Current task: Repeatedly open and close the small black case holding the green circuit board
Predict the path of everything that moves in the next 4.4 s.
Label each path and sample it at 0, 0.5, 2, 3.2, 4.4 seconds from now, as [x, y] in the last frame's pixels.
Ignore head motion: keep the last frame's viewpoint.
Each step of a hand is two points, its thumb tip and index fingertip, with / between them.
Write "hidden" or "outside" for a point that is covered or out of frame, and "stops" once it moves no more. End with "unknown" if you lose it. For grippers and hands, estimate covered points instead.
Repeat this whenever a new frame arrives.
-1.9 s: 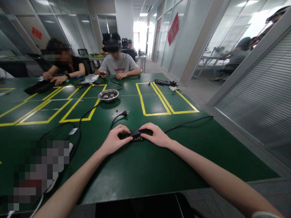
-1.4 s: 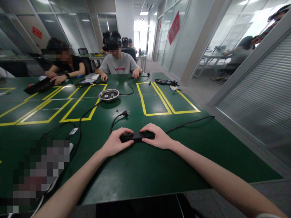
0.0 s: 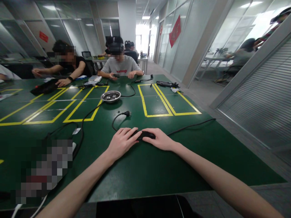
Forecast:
black plastic case lid: [143, 134] [140, 136] [143, 137] [192, 99] [185, 108]
black plastic case base: [144, 137] [140, 139] [143, 140] [192, 102] [181, 113]
left hand: [137, 140]/[142, 132] [138, 141]/[136, 136] [141, 143]/[140, 136] stops
right hand: [142, 140]/[139, 133] [141, 141]/[141, 136] [145, 143]/[142, 137] [189, 102]/[193, 105] [187, 108]/[186, 109]

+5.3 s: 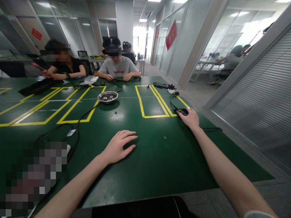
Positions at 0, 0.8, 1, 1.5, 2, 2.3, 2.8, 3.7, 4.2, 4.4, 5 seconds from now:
black plastic case lid: [184, 111] [179, 112] [168, 116] [139, 142] [137, 137] [138, 136] [136, 131] stops
black plastic case base: [179, 113] [172, 114] [161, 119] [142, 160] [140, 149] [140, 149] [140, 149] [140, 149] [140, 149] [140, 149] [139, 146]
green circuit board: [181, 111] [177, 112] [166, 117] [140, 149] [139, 146] [138, 145] [138, 140] [137, 138] [139, 146] [139, 145] [138, 143]
left hand: [134, 145]/[139, 138] [134, 145]/[138, 140] [134, 145]/[139, 139] [141, 158]/[139, 143] [137, 155]/[140, 140] [137, 149]/[140, 142] [137, 144]/[141, 135] [127, 139]/[128, 139] [130, 150]/[128, 150] [130, 150]/[128, 149] [128, 145]/[129, 144]
right hand: [178, 113]/[182, 110] [175, 114]/[178, 111] [164, 119]/[164, 114] [142, 153]/[135, 147] [141, 150]/[136, 145] [144, 145]/[142, 141] [145, 139]/[145, 140] [145, 137]/[145, 137] [148, 144]/[147, 145] [148, 144]/[146, 144] [147, 142]/[145, 143]

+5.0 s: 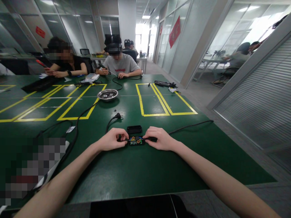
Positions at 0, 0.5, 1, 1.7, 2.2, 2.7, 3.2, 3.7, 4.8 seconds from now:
black plastic case lid: [134, 129] [134, 129] [135, 129] [135, 130] [135, 131] [137, 144] [135, 148] [136, 148] [134, 137]
left hand: [126, 143]/[127, 142] [127, 139]/[124, 143] [128, 131]/[128, 132] [128, 131]/[127, 131] [128, 132]/[126, 132] [127, 136]/[128, 137] [134, 156]/[133, 137] [134, 155]/[133, 136] [131, 143]/[131, 136]
right hand: [146, 140]/[144, 141] [145, 138]/[144, 141] [144, 130]/[142, 129] [143, 129]/[142, 129] [143, 130]/[142, 130] [147, 135]/[143, 134] [139, 154]/[135, 147] [138, 151]/[135, 148] [137, 142]/[135, 138]

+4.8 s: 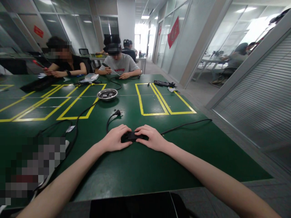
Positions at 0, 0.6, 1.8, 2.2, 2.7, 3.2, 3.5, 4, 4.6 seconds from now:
black plastic case lid: [134, 136] [134, 135] [136, 136] [136, 135] [154, 113] [176, 108] [177, 108] [181, 109] [185, 108]
black plastic case base: [134, 140] [134, 138] [136, 139] [136, 138] [154, 116] [176, 111] [176, 110] [180, 111] [181, 113]
left hand: [130, 142]/[131, 135] [135, 140]/[131, 138] [137, 142]/[134, 137] [137, 140]/[133, 136] [134, 137]/[138, 126] [135, 142]/[138, 138] stops
right hand: [136, 141]/[135, 137] [136, 140]/[136, 134] [139, 141]/[139, 137] [139, 141]/[134, 132] [155, 117]/[152, 108] [175, 110]/[176, 106] [178, 109]/[179, 106] [178, 112]/[181, 108] [189, 109]/[186, 111]

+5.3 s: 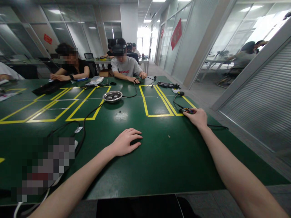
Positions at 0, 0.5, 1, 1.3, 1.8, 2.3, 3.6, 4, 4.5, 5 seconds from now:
black plastic case lid: [191, 111] [187, 111] [142, 141] [142, 134] [141, 131] stops
black plastic case base: [186, 113] [181, 113] [142, 151] [145, 153] [142, 147] [142, 147] [142, 147] [142, 142] stops
green circuit board: [188, 111] [185, 111] [141, 146] [144, 141] [140, 140] [140, 137] [140, 143] [141, 139] stops
left hand: [140, 144]/[143, 140] [140, 144]/[143, 141] [144, 152]/[143, 141] [141, 152]/[145, 136] [139, 145]/[141, 139] [138, 142]/[142, 134] [134, 144]/[134, 144] [134, 141]/[134, 140] [133, 139]/[134, 140] [133, 139]/[130, 142]
right hand: [184, 112]/[189, 110] [181, 114]/[185, 113] [144, 150]/[140, 144] [145, 145]/[141, 139] [142, 143]/[140, 141] [150, 137]/[151, 138] [150, 142]/[152, 143] [150, 139]/[149, 138] [150, 140]/[150, 141] [150, 139]/[150, 142]

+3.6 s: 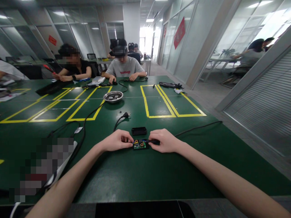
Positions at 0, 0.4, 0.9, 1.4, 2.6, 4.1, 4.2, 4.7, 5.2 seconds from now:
black plastic case lid: [139, 131] [139, 131] [139, 131] [139, 131] [140, 133] [141, 140] [142, 140] [143, 139] [144, 137]
black plastic case base: [141, 148] [141, 144] [141, 143] [141, 143] [140, 144] [141, 144] [141, 144] [143, 142] [145, 142]
left hand: [134, 146]/[134, 146] [134, 142]/[134, 142] [133, 141]/[134, 141] [133, 140]/[129, 144] [132, 134]/[130, 134] [141, 147]/[131, 143] [141, 146]/[133, 143] [143, 143]/[139, 142] [140, 144]/[144, 133]
right hand: [150, 144]/[152, 145] [151, 140]/[149, 140] [150, 141]/[151, 142] [150, 141]/[150, 144] [146, 132]/[147, 132] [144, 148]/[144, 141] [144, 147]/[144, 141] [142, 142]/[140, 138] [145, 132]/[147, 134]

